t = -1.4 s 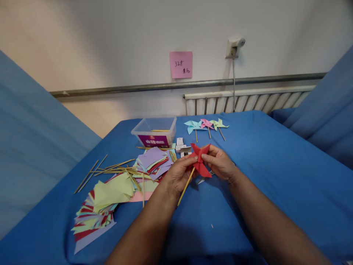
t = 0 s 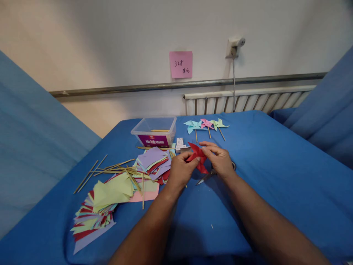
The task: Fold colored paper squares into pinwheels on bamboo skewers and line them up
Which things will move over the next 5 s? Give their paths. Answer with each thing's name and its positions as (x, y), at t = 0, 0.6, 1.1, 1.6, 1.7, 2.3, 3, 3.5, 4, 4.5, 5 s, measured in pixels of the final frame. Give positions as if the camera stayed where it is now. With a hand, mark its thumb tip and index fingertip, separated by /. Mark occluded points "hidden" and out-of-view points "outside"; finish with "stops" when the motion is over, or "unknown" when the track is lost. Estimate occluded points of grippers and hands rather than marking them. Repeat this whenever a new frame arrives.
red paper pinwheel on bamboo skewer: (199, 158) (201, 159) (201, 160) (201, 158) (201, 158) (200, 158) (201, 159) (201, 160) (200, 158) (195, 156) (192, 154)
left hand: (200, 159)/(200, 159) (203, 160)/(201, 160) (205, 161)/(202, 162) (202, 159)/(197, 149) (202, 160)/(196, 147) (203, 160)/(193, 139) (202, 160)/(202, 155) (203, 162)/(199, 158) (203, 160)/(197, 156) (196, 154)/(193, 153) (191, 153)/(188, 154)
right hand: (202, 149)/(199, 153) (208, 144)/(199, 151) (204, 147)/(200, 153) unknown

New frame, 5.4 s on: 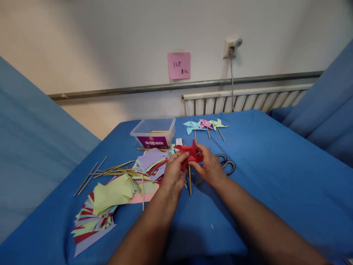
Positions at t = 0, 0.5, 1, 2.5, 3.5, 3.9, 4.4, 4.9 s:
left hand: (190, 154)/(186, 154) (188, 153)/(186, 152) (189, 152)/(187, 151) (190, 152)/(189, 150) (192, 153)/(188, 156) (192, 153)/(189, 155) (194, 154)/(190, 157) (192, 150)/(196, 151)
right hand: (191, 162)/(194, 145) (192, 160)/(192, 146) (195, 157)/(197, 147) (198, 152)/(203, 153) (193, 157)/(196, 154) (194, 156)/(197, 153) (197, 153)/(198, 154) (200, 151)/(200, 153)

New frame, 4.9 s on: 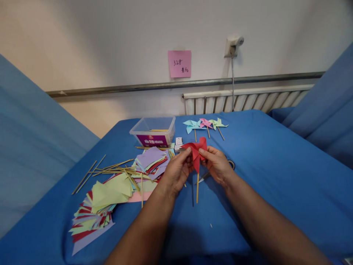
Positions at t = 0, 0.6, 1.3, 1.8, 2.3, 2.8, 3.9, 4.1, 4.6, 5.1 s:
left hand: (192, 149)/(196, 150) (194, 150)/(197, 153) (195, 150)/(198, 155) (196, 150)/(197, 152) (203, 157)/(195, 147) (196, 156)/(196, 150) (198, 156)/(195, 148) (198, 156)/(196, 151) (193, 150)/(194, 148) (196, 153)/(191, 154)

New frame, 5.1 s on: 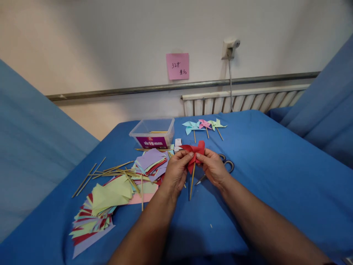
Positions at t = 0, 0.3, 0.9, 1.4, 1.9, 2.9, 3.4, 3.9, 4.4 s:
red paper pinwheel on bamboo skewer: (195, 155) (195, 154) (194, 151) (190, 153) (188, 153) (202, 163) (198, 160) (200, 160) (186, 152)
left hand: (195, 154)/(191, 155) (191, 150)/(191, 153) (198, 156)/(194, 155) (192, 152)/(190, 152) (189, 152)/(185, 151) (200, 162)/(199, 161) (199, 160)/(197, 157) (199, 161)/(197, 159) (185, 152)/(183, 151)
right hand: (196, 155)/(195, 151) (197, 153)/(196, 151) (196, 153)/(196, 152) (203, 147)/(197, 150) (200, 149)/(197, 151) (210, 143)/(208, 148) (206, 146)/(201, 149) (212, 140)/(212, 146) (201, 149)/(200, 149)

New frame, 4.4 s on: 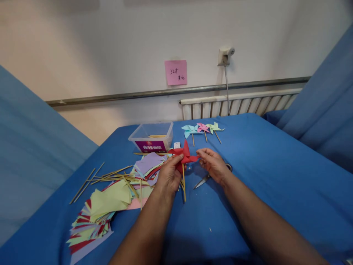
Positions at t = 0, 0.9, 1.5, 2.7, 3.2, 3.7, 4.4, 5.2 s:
red paper pinwheel on bamboo skewer: (185, 156) (180, 156) (178, 155) (177, 146) (224, 128) (224, 126) (221, 126) (222, 128)
left hand: (185, 156)/(183, 154) (181, 155)/(178, 152) (178, 152)/(176, 151) (173, 149)/(175, 148) (181, 154)/(182, 152) (186, 156)/(185, 155) (191, 160)/(189, 158) (193, 160)/(191, 159)
right hand: (200, 152)/(199, 153) (196, 155)/(198, 160) (182, 174)/(187, 177) (185, 172)/(189, 174) (226, 143)/(226, 148) (228, 137)/(228, 139) (224, 135)/(226, 138) (229, 135)/(228, 137)

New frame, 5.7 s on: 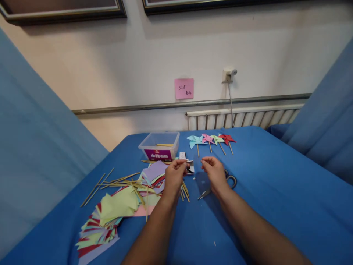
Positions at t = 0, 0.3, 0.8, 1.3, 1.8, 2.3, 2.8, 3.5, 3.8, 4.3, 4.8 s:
purple paper square: (154, 171) (154, 171) (159, 169) (154, 169) (156, 155) (203, 166) (205, 165) (198, 167) stops
left hand: (188, 163)/(186, 162) (160, 168)/(157, 165) (160, 176)/(158, 179) (152, 172)/(152, 177) (155, 155)/(151, 156) (192, 169)/(197, 169) (197, 163)/(198, 165) (198, 165)/(196, 162) (194, 163)/(192, 160) (199, 166)/(198, 163) (202, 168)/(200, 163)
right hand: (202, 161)/(203, 160) (195, 175)/(194, 175) (193, 178)/(192, 178) (191, 179)/(188, 178) (189, 178)/(186, 177) (214, 158)/(202, 160) (209, 163)/(207, 161) (208, 166)/(208, 163) (203, 179)/(198, 172) (203, 173)/(204, 177) (203, 174)/(204, 177)

